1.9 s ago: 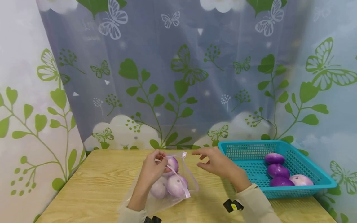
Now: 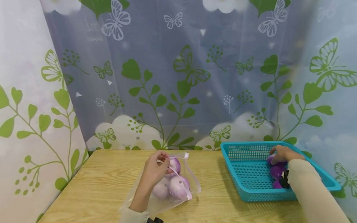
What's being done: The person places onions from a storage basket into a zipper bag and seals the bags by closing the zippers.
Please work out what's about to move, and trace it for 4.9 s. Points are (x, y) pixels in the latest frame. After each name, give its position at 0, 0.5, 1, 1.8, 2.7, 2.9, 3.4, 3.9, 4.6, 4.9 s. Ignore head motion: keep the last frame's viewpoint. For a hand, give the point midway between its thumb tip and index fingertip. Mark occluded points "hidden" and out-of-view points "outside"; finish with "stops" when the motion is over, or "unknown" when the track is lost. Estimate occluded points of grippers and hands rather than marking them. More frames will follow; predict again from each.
purple onion with pale patch: (273, 160) (266, 161) (264, 162) (260, 162) (252, 160) (249, 158) (241, 155) (231, 154) (215, 160) (208, 161)
right hand: (267, 155) (261, 156) (259, 158) (253, 157) (245, 154) (243, 153) (235, 151) (227, 150) (212, 156) (205, 157)

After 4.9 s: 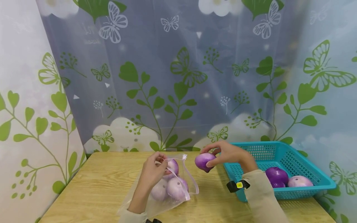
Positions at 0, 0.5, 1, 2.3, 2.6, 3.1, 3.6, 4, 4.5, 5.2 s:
purple onion with pale patch: (205, 162) (191, 167) (181, 184) (168, 189) (164, 189) (166, 186) (169, 184) (163, 186) (158, 187) (162, 189)
right hand: (202, 158) (188, 161) (183, 165) (179, 180) (176, 179) (177, 175) (183, 171) (182, 180) (180, 182) (198, 164)

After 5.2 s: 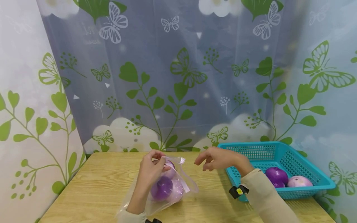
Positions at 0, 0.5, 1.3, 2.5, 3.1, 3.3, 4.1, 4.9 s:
dark purple onion: (277, 175) (277, 175) (277, 175) (274, 174) (271, 172) (267, 172) (260, 168) (240, 152)
right hand: (198, 164) (221, 156) (244, 156) (265, 165) (265, 166) (261, 165) (252, 160) (233, 147)

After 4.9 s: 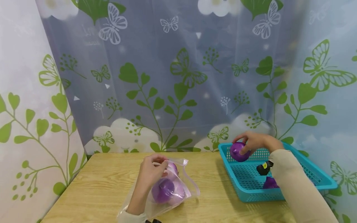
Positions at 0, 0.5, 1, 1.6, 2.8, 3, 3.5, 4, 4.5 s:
dark purple onion: (240, 152) (219, 154) (208, 159) (196, 165) (179, 172) (177, 174) (170, 180) (167, 183) (164, 184)
right hand: (233, 147) (214, 150) (204, 156) (193, 162) (180, 167) (177, 170) (173, 171) stops

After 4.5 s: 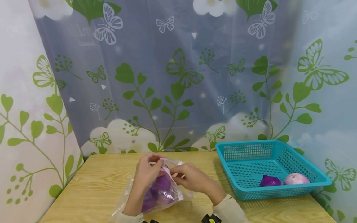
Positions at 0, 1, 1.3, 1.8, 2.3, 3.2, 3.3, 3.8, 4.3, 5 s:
dark purple onion: (271, 181) (271, 181) (271, 181) (271, 181) (268, 182) (260, 181) (259, 180) (255, 175) (236, 159) (218, 161)
right hand: (170, 174) (210, 163) (230, 161) (248, 164) (257, 173) (250, 171) (249, 171) (245, 166) (229, 153) (211, 156)

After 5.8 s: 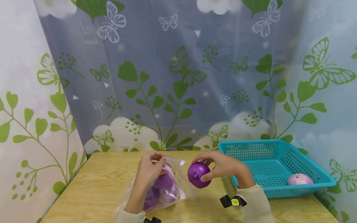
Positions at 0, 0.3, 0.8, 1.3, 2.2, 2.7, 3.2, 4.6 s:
dark purple onion: (199, 175) (196, 176) (184, 177) (182, 175) (174, 177) (171, 177) (168, 179) (172, 191)
right hand: (196, 168) (192, 170) (181, 171) (180, 171) (178, 171) (176, 170) (175, 172) (186, 175)

